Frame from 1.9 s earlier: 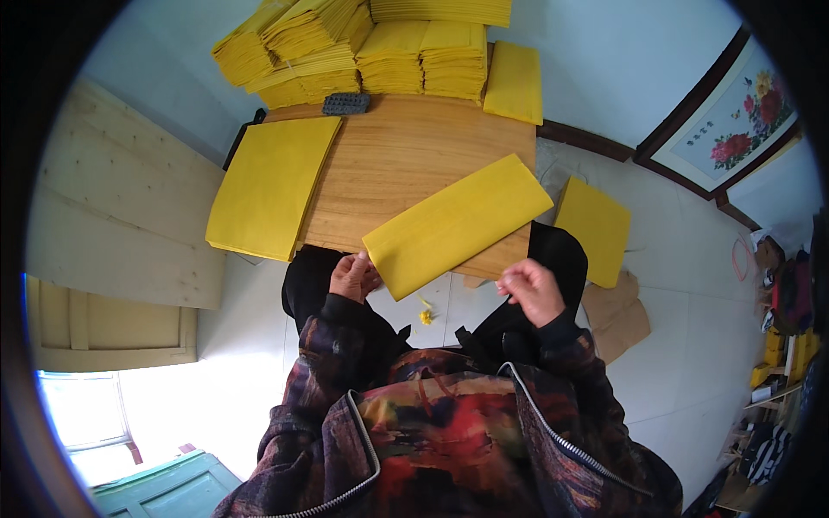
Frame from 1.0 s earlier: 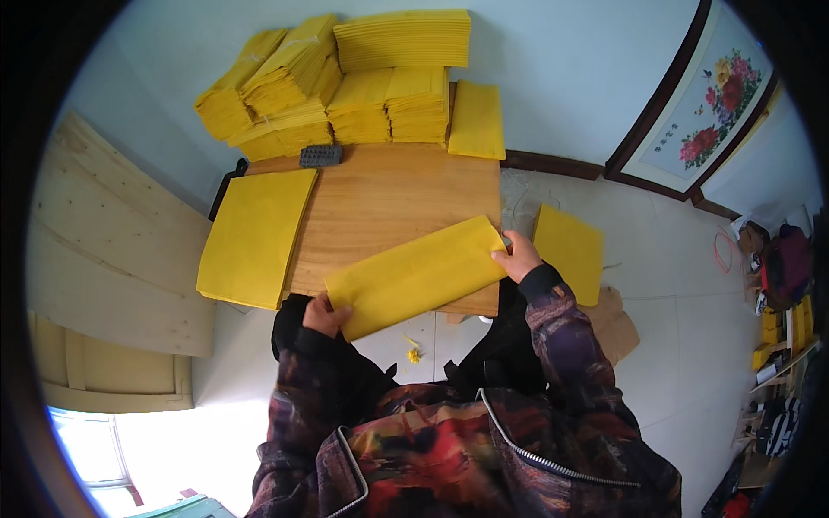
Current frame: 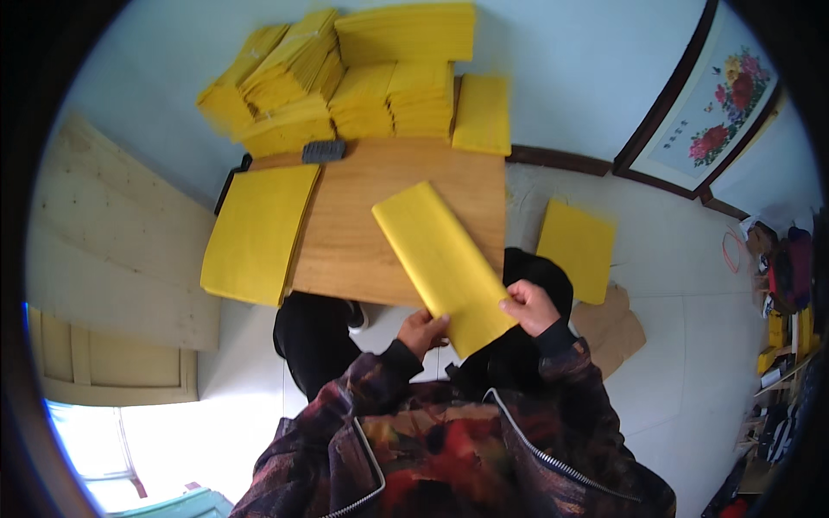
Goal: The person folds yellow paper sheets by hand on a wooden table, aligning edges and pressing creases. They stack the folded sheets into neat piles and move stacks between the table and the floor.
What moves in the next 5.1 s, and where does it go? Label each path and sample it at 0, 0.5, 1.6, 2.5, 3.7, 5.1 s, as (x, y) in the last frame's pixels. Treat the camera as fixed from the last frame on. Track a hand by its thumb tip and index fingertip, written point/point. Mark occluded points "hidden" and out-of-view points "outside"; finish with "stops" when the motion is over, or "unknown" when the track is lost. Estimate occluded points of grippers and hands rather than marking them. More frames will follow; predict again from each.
folded yellow paper sheet: (444, 265) (472, 226) (487, 109) stops
left hand: (445, 316)/(449, 314) (452, 287)/(455, 267) (463, 135)/(460, 133) (463, 137)/(460, 117) (461, 143)/(455, 123) (456, 153)/(451, 132)
right hand: (500, 303)/(504, 300) (510, 288)/(512, 282) (503, 144)/(505, 143) (499, 145)/(504, 147) (500, 144)/(506, 147) (495, 145)/(497, 147)

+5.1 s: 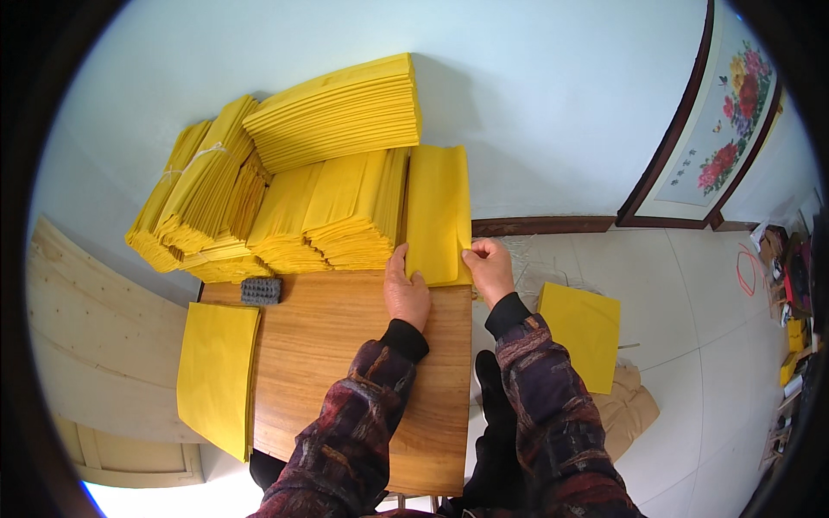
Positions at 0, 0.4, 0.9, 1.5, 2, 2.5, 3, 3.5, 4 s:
tied bundle of yellow paper: (210, 175) (210, 175) (210, 175) (210, 175) (210, 175) (210, 175) (210, 175) (256, 163) (250, 166)
left hand: (415, 275)/(405, 247) (419, 272)/(407, 250) (417, 324)/(405, 302) (376, 468)/(375, 448) (381, 475)/(379, 447) (379, 474)/(376, 451) (339, 415)/(339, 406) (330, 430)/(334, 409) (326, 432)/(331, 410)
right hand: (467, 251)/(470, 253) (465, 253)/(470, 256) (480, 271)/(484, 268) (471, 397)/(475, 389) (449, 442)/(445, 425) (455, 447)/(455, 428) (215, 180)/(225, 169) (233, 130)/(246, 122) (229, 132)/(244, 128)

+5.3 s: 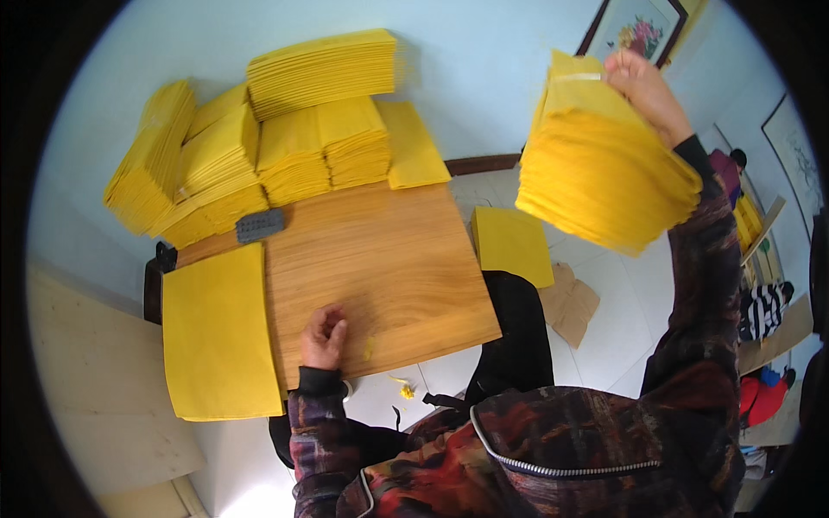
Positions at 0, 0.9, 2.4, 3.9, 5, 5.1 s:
tied bundle of yellow paper: (598, 155) (537, 246) (560, 303) (557, 316) stops
tangle of clear plastic strips: hidden (448, 199) (448, 199) (438, 220) (430, 283) (433, 296)
left hand: (341, 324)/(338, 310) (462, 275)/(468, 255) (459, 263)/(461, 244) (465, 278)/(463, 262) stops
right hand: (605, 75)/(606, 73) (557, 238)/(558, 238) (572, 296)/(573, 297) (421, 262)/(420, 265) (411, 273)/(409, 270) (399, 271)/(396, 265)

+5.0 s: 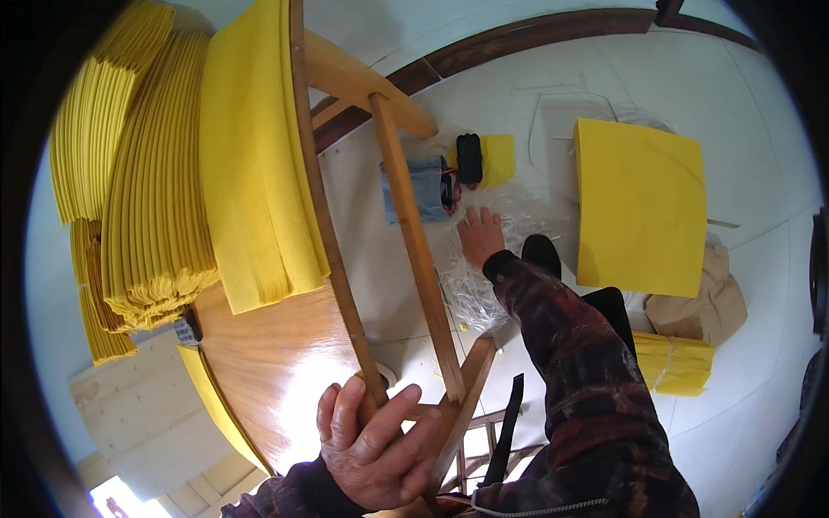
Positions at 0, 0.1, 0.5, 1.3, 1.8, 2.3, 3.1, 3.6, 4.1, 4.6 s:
tangle of clear plastic strips: (490, 265) (495, 313) stops
blue cloth bag: (417, 190) (417, 190) (426, 200) (465, 258) stops
small black pouch: (469, 158) (469, 158) (469, 158) (469, 158) (469, 158) (469, 158) (481, 227) (496, 248) stops
small yellow paper scrap: (492, 158) (492, 158) (492, 158) (492, 158) (492, 158) (492, 158) (492, 158) (492, 158) (474, 186) (488, 200)
left hand: (417, 460)/(425, 420) (419, 460)/(427, 421) (424, 460)/(428, 422) (422, 434)/(429, 402) (403, 422)/(409, 391) (429, 442)/(429, 408) (427, 451)/(433, 416) (428, 452)/(432, 417) (437, 446)/(439, 414) (409, 429)/(414, 397)
right hand: (467, 237)/(466, 228) (449, 235)/(446, 220) (438, 245)/(443, 235) (557, 266)/(562, 260) (641, 363)/(643, 360) (517, 226)/(511, 207) (496, 264)/(493, 258) (491, 222)/(490, 214) (504, 231)/(499, 213) (573, 275)/(573, 264)

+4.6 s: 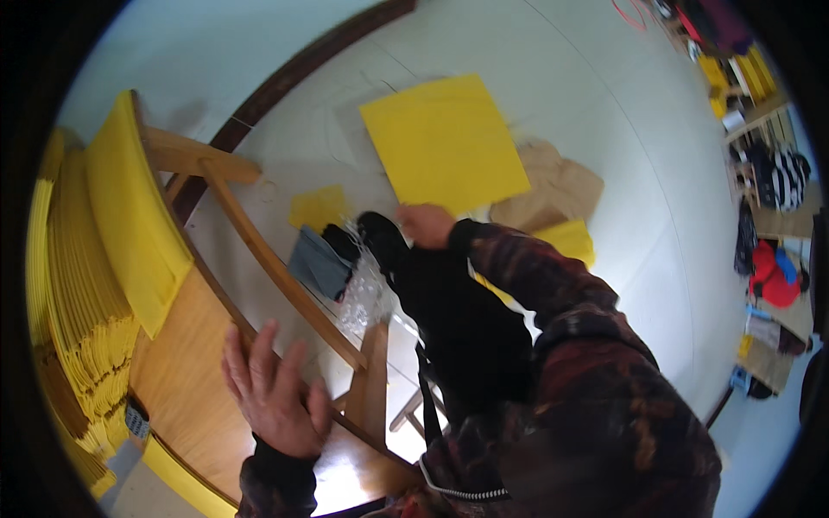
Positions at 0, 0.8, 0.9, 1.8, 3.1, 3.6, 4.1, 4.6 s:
tied bundle of yellow paper: (557, 246) (536, 261) (534, 261) (548, 310) (557, 318) (557, 318) hidden hidden
brown paper sheet: (551, 188) (551, 188) (551, 188) (551, 188) (606, 206) (442, 44) (308, 116) (319, 151)
left hand: (308, 384)/(294, 353) (300, 383)/(292, 352) (299, 387)/(291, 357) (296, 384)/(282, 356) (318, 387)/(306, 360) (325, 376)/(312, 346) (333, 386)/(317, 352) (328, 395)/(314, 365)
right hand: (406, 228)/(403, 221) (537, 267)/(542, 268) (535, 264)/(538, 267) (554, 318)/(559, 320) (598, 232)/(604, 232) (544, 86)/(549, 63) (381, 119)/(379, 110) (360, 170)/(358, 163)

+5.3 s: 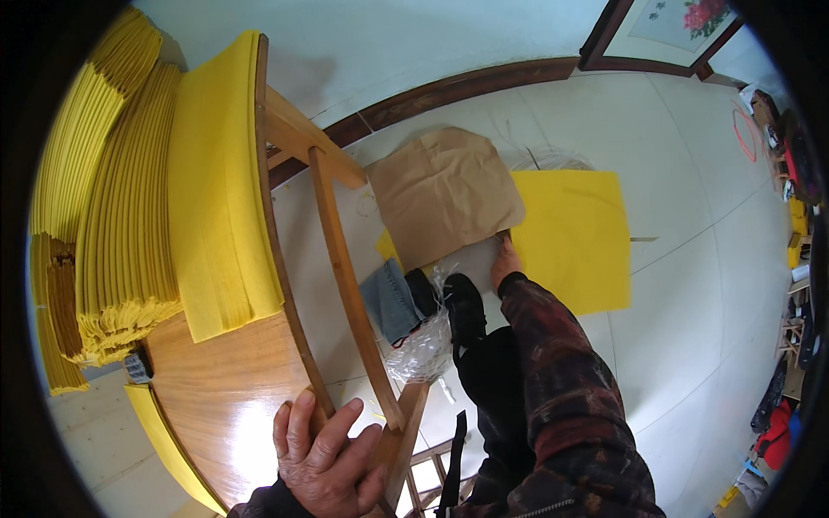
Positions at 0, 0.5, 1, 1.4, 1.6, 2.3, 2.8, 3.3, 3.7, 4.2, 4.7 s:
tied bundle of yellow paper: (589, 438) (589, 438) (589, 438) (589, 438) (589, 438) (589, 438) (589, 438) (589, 438) (589, 438) (579, 420) (599, 421)
brown paper sheet: (444, 194) (444, 194) (426, 164) (436, 172) stops
stack of flat yellow sheets: (570, 238) (589, 241) (589, 241) (589, 241) (590, 240) (607, 243) stops
right hand: (498, 271)/(503, 258) (490, 267)/(488, 258) (456, 205)/(453, 197) (481, 237)/(479, 229) (507, 248)/(511, 243) (537, 281)/(537, 262) (464, 231)/(470, 210) (513, 275)/(511, 258) (578, 431)/(587, 422) (568, 428)/(572, 430) (610, 433)/(611, 436)

